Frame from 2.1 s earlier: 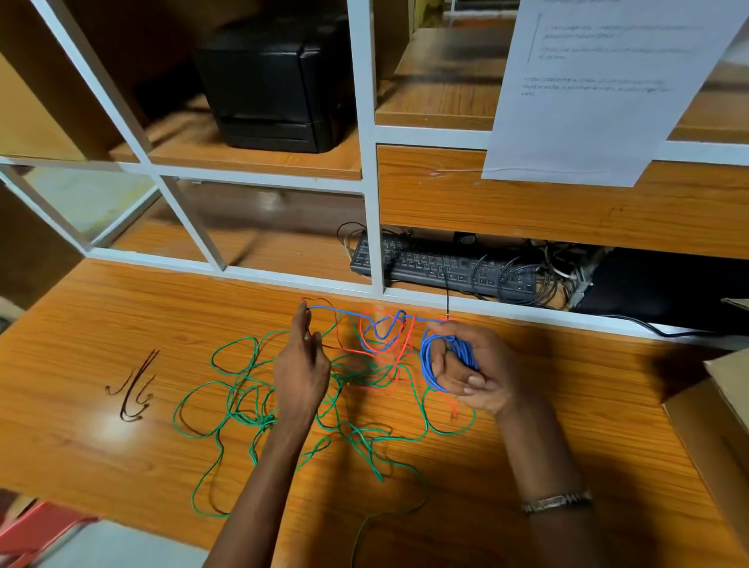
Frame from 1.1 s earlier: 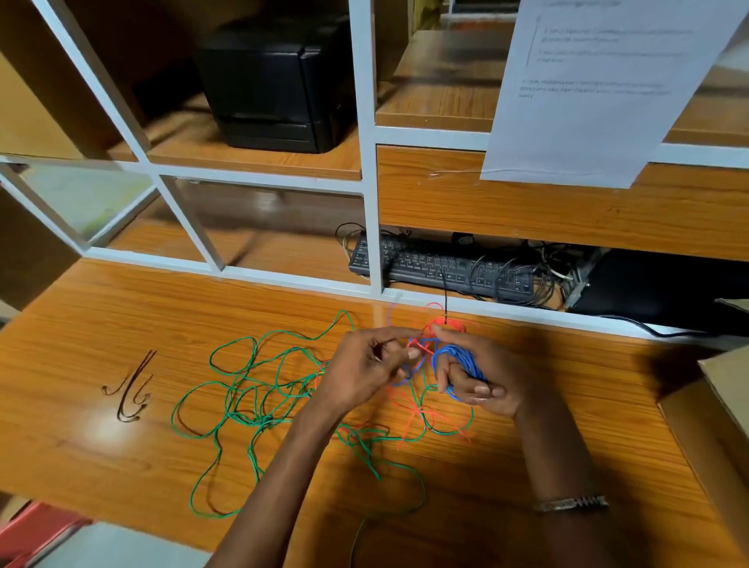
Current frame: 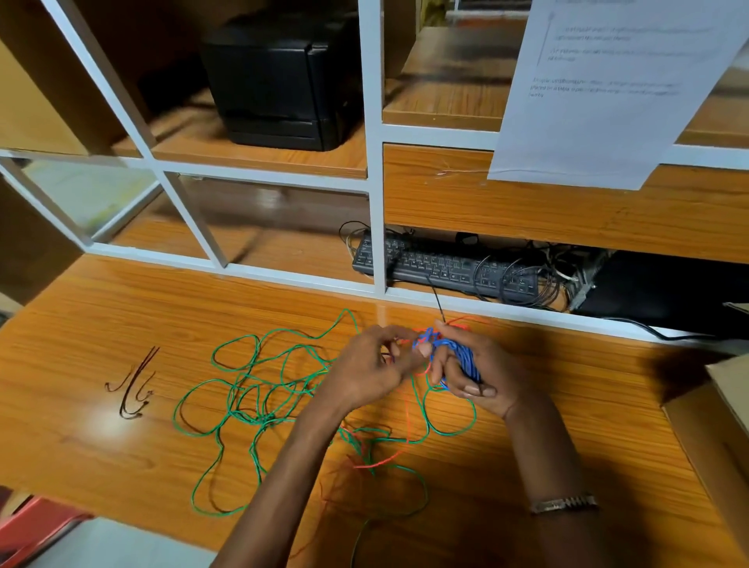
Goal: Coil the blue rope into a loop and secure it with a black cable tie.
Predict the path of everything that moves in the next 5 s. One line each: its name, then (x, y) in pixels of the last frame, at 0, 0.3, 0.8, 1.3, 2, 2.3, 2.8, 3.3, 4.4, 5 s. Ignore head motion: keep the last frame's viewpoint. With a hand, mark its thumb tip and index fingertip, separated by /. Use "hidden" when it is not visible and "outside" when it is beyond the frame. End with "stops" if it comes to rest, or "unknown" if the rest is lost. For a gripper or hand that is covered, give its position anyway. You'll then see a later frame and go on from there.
blue rope: (454, 356) (472, 353) (482, 352) (565, 308) (447, 337) (478, 313) (496, 310) (426, 368) (481, 328) (460, 368)
loose pink rope: (410, 392) (424, 379) (415, 380) (334, 357) stops
left hand: (425, 346)/(421, 338) (405, 323)/(410, 341) (375, 327)/(376, 333) (301, 329)/(301, 329) (402, 326)/(416, 327) (401, 323)/(399, 345) (414, 345)/(408, 360) (408, 340)/(382, 348) (410, 340)/(405, 351) (372, 310)/(378, 323)
right hand: (435, 325)/(432, 380) (464, 317)/(458, 375) (478, 319)/(472, 373) (596, 275)/(585, 294) (448, 298)/(434, 335) (499, 280)/(485, 288) (477, 281)/(459, 291) (414, 315)/(393, 409) (437, 306)/(447, 342) (447, 329)/(429, 397)

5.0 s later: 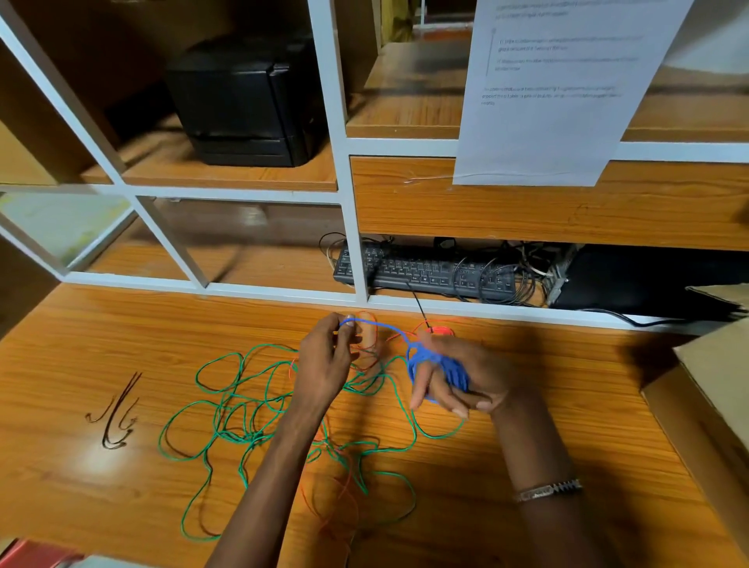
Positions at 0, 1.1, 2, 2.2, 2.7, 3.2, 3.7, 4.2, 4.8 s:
blue rope: (437, 369) (416, 373) (410, 339) (418, 328) (418, 349) (396, 368) (369, 387) (279, 400) (203, 420)
left hand: (350, 319)/(357, 331) (411, 358)/(403, 361) (358, 344)/(371, 326) (379, 374)/(400, 365) (407, 371)/(415, 370) (392, 362)/(376, 340) (371, 365)/(383, 357) (276, 364)/(286, 352) (180, 400)/(205, 386)
right hand: (418, 332)/(407, 400) (399, 315)/(383, 389) (404, 310)/(378, 316) (420, 301)/(401, 295) (410, 304)/(376, 340) (378, 313)/(353, 362) (351, 323)/(343, 411) (286, 318)/(274, 377) (211, 367)/(206, 366)

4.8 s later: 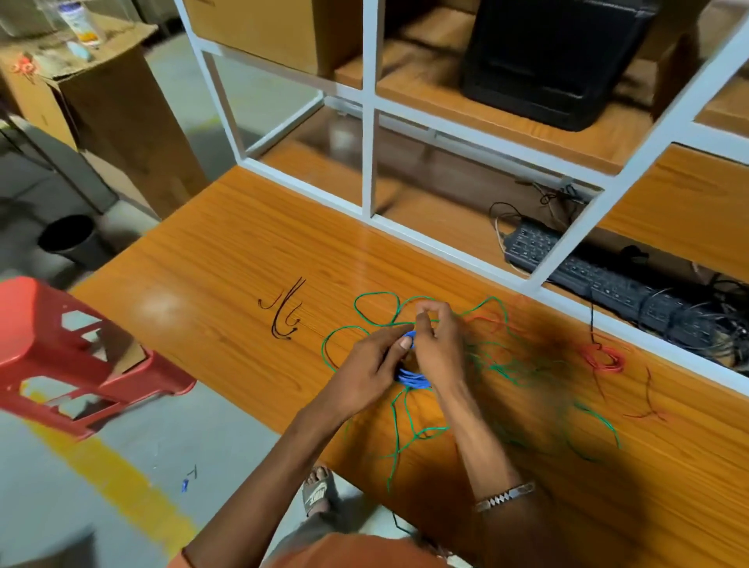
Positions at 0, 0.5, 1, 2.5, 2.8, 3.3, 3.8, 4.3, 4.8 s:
blue rope: (412, 361) (256, 331) (219, 332) (262, 300) (317, 271) (390, 284) (429, 301) (446, 297) (461, 292)
black cable tie: hidden hidden (276, 299) (324, 269) (355, 306) (404, 297) (419, 284) (438, 283) (448, 293)
left hand: (407, 337)/(422, 331) (239, 321)/(251, 314) (199, 321)/(210, 315) (243, 287)/(252, 283) (300, 255)/(306, 251) (378, 269)/(378, 256) (414, 291)/(420, 275) (431, 286)/(439, 270) (442, 277)/(446, 262)
right hand: (422, 312)/(417, 309) (300, 307)/(302, 317) (267, 304)/(283, 310) (320, 272)/(317, 271) (360, 282)/(356, 287) (418, 316)/(409, 326) (431, 306)/(418, 314) (443, 306)/(439, 305) (485, 288)/(496, 287)

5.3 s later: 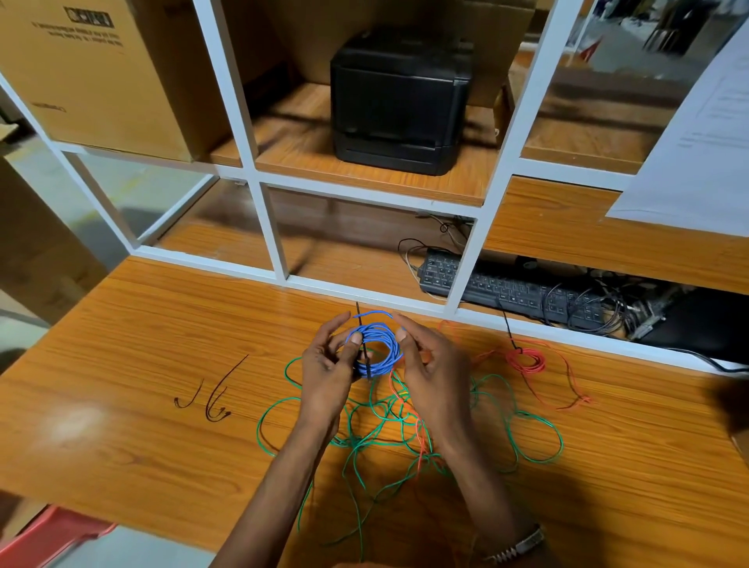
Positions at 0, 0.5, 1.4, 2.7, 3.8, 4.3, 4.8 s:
blue rope: (376, 349) (382, 349) (364, 339) (366, 356) (375, 353) (387, 366) (408, 384)
black cable tie: (363, 344) (373, 343) (357, 340) (377, 327) (382, 332) (391, 338) (423, 324)
left hand: (359, 338)/(353, 317) (372, 339)/(370, 312) (353, 334)/(350, 319) (362, 346)/(362, 321) (366, 351)/(377, 324) (381, 355)/(387, 331) (398, 365)/(406, 349)
right hand: (404, 332)/(394, 313) (413, 332)/(399, 312) (363, 389)/(356, 355) (389, 333)/(384, 336) (384, 339)/(384, 341) (392, 326)/(392, 320) (444, 287)/(439, 278)

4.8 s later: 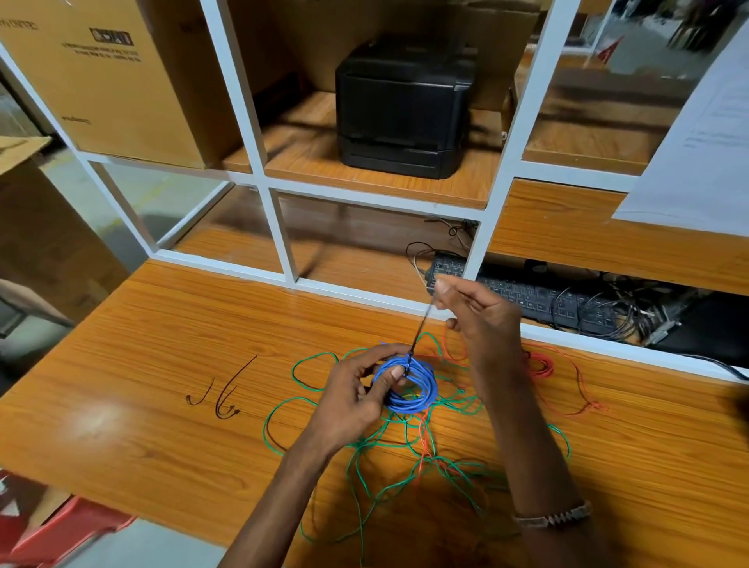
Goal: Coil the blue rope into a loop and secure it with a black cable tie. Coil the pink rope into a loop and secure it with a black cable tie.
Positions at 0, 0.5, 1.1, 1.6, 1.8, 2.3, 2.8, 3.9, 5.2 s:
blue rope: (406, 384) (403, 371) (422, 368) (420, 375) (425, 394) (503, 407) (661, 402) (603, 367) (586, 372)
loose pink rope: (424, 427) (424, 427) (424, 427) (424, 427) (424, 427) (424, 427) (424, 427) (524, 324) (415, 412)
black cable tie: (421, 324) (395, 323) (423, 313) (427, 321) (433, 332) (470, 351) hidden (600, 331) (594, 334)
left hand: (397, 365)/(405, 349) (388, 353)/(393, 330) (410, 356)/(415, 329) (406, 363)/(414, 339) (415, 381)/(420, 359) (487, 393)/(480, 379) (577, 403)/(572, 396) (507, 318)/(505, 322) (402, 428)/(367, 416)
right hand: (442, 289)/(438, 280) (397, 326)/(396, 320) (421, 313)/(421, 306) (424, 320)/(424, 312) (428, 337)/(429, 330) (497, 405)/(493, 391) (648, 400)/(650, 402) (588, 362)/(590, 368) (457, 326)/(450, 276)

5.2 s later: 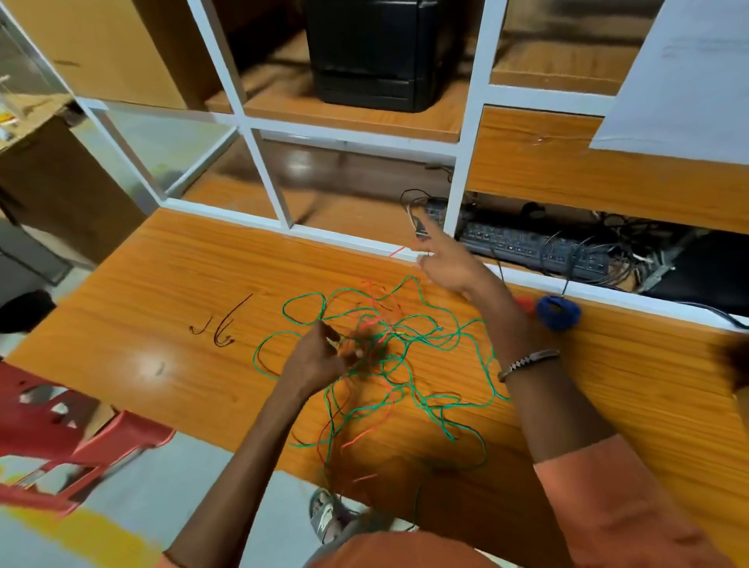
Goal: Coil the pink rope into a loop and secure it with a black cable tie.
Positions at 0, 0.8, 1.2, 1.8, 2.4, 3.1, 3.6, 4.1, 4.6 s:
loose pink rope: (369, 334) (367, 337) (383, 339) (349, 299) (394, 280) (391, 288) (370, 296) (418, 257) (384, 251)
left hand: (365, 353)/(337, 343) (380, 419)/(370, 405) (379, 335)/(384, 334) (258, 242)/(260, 244) (378, 266)/(377, 256) (381, 259)/(375, 263) (370, 260)/(378, 267) (400, 276)/(400, 298) (384, 230)/(377, 238)
right hand: (423, 261)/(420, 213) (425, 305)/(418, 299) (399, 322)/(391, 339) (403, 319)/(402, 323) (398, 247)/(382, 265) (392, 300)/(380, 300) (404, 228)/(407, 245) (473, 194)/(458, 173) (395, 245)/(371, 266)

